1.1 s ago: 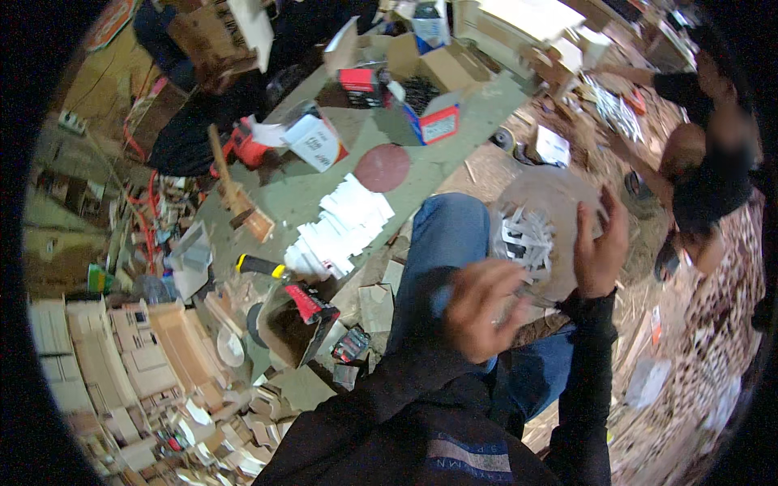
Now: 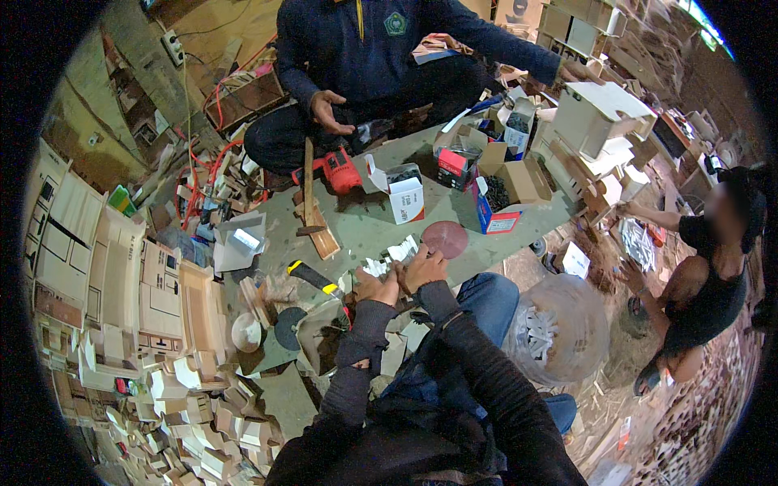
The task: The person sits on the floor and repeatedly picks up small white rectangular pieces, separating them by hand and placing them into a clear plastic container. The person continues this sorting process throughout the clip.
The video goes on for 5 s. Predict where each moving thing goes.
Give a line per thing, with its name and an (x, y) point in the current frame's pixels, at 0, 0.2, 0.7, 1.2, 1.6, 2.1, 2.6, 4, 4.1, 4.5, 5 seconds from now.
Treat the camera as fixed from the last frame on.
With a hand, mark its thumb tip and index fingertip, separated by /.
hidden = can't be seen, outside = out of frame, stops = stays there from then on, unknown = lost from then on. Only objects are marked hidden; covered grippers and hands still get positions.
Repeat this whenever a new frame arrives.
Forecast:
bunch of small white rectangular pieces: (391, 258) (389, 257) (386, 253) (388, 252) (387, 250) (380, 248) (498, 219) (522, 333) stops
single white rectangular strip: hidden hidden hidden hidden hidden hidden (404, 242) (396, 232) (396, 228) hidden hidden
left hand: (394, 270)/(357, 265) (385, 263)/(354, 269) (388, 250)/(391, 260) (385, 250)/(391, 265) (391, 245)/(395, 263) (392, 247)/(398, 260) (520, 246)/(494, 206) (396, 246)/(395, 242) (397, 246)/(396, 242) (556, 312)/(563, 301) (457, 431)/(464, 423)
right hand: (398, 263)/(423, 251) (395, 264)/(421, 254) (393, 277)/(412, 264) (386, 273)/(406, 268) (380, 268)/(400, 267) (375, 263)/(401, 259) (491, 254)/(529, 215) (564, 408)/(579, 406) (563, 410)/(578, 409) (560, 416)/(575, 413) (470, 451)/(486, 430)

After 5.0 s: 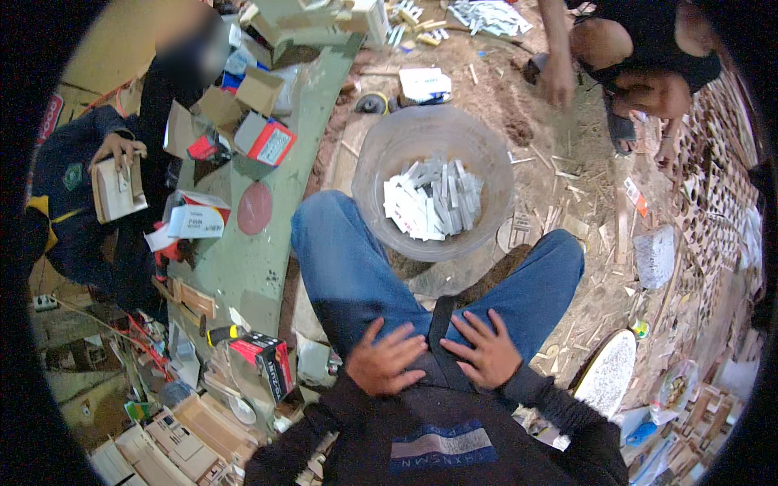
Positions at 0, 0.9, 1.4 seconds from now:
left hand: (417, 367)/(418, 352) (321, 485)/(299, 443) outside
right hand: (466, 358)/(463, 328) (508, 467)/(516, 438) outside

